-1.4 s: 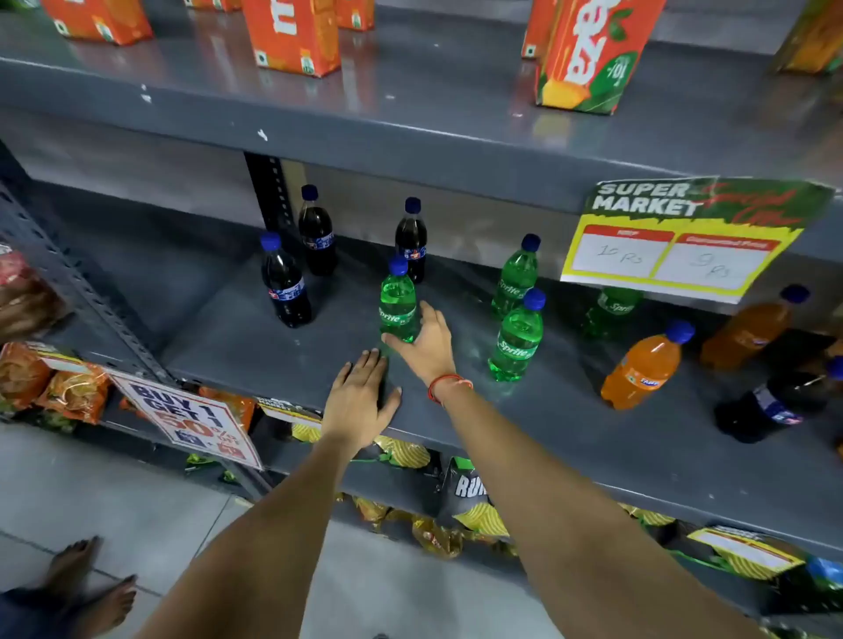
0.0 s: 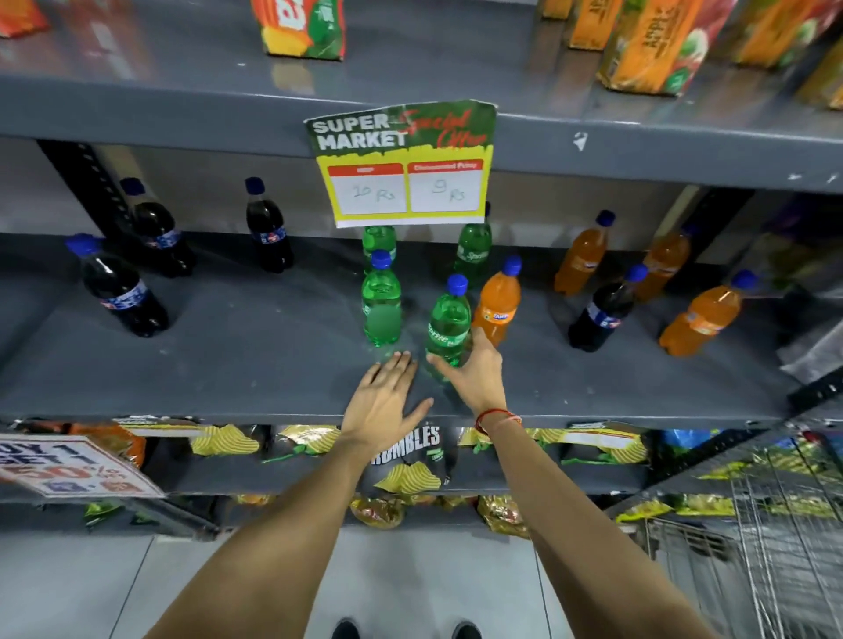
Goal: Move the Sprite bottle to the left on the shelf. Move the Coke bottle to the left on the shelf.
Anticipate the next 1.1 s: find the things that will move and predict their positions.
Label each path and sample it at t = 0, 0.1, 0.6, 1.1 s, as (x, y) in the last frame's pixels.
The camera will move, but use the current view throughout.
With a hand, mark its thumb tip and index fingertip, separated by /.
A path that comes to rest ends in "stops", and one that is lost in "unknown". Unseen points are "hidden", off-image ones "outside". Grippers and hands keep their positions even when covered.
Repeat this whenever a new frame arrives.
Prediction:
dark cola bottle with blue cap: (605, 311) (605, 311) (611, 301) (523, 357)
left hand: (431, 395)/(405, 371) (436, 403)/(405, 368) (442, 418)/(407, 367) (445, 416)/(411, 364)
right hand: (428, 356)/(454, 332) (443, 358)/(472, 335) (574, 320)/(615, 310) (488, 375)/(519, 366)

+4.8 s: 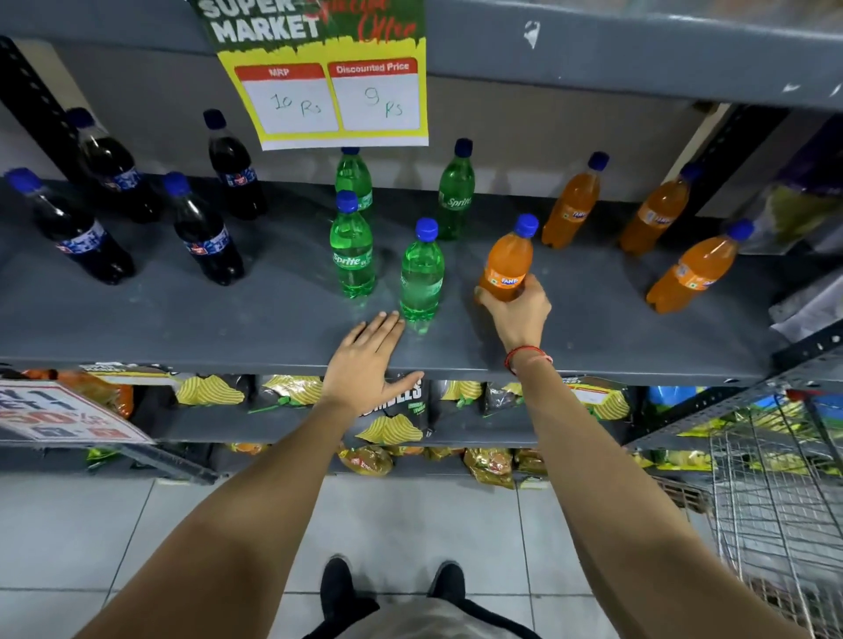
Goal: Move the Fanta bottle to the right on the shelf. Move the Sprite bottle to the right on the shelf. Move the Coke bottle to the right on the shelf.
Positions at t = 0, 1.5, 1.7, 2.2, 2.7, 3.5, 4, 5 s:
green Sprite bottle: (421, 274) (421, 274) (421, 274) (422, 272) (464, 249) (463, 252) (463, 252) (455, 248)
orange Fanta bottle: (508, 262) (596, 267) stops
left hand: (419, 370)/(395, 326) (422, 369)/(396, 328) (418, 363)/(387, 327) (411, 367)/(381, 326) (409, 368)/(384, 325) (410, 368)/(384, 324) (410, 366)/(384, 324) (236, 360)/(208, 328)
right hand: (477, 290)/(501, 287) (570, 291)/(616, 283) (520, 309)/(558, 296) (395, 303)/(430, 285) (442, 282)/(466, 269) (437, 284)/(471, 261) (443, 291)/(469, 275) (199, 278)/(229, 254)

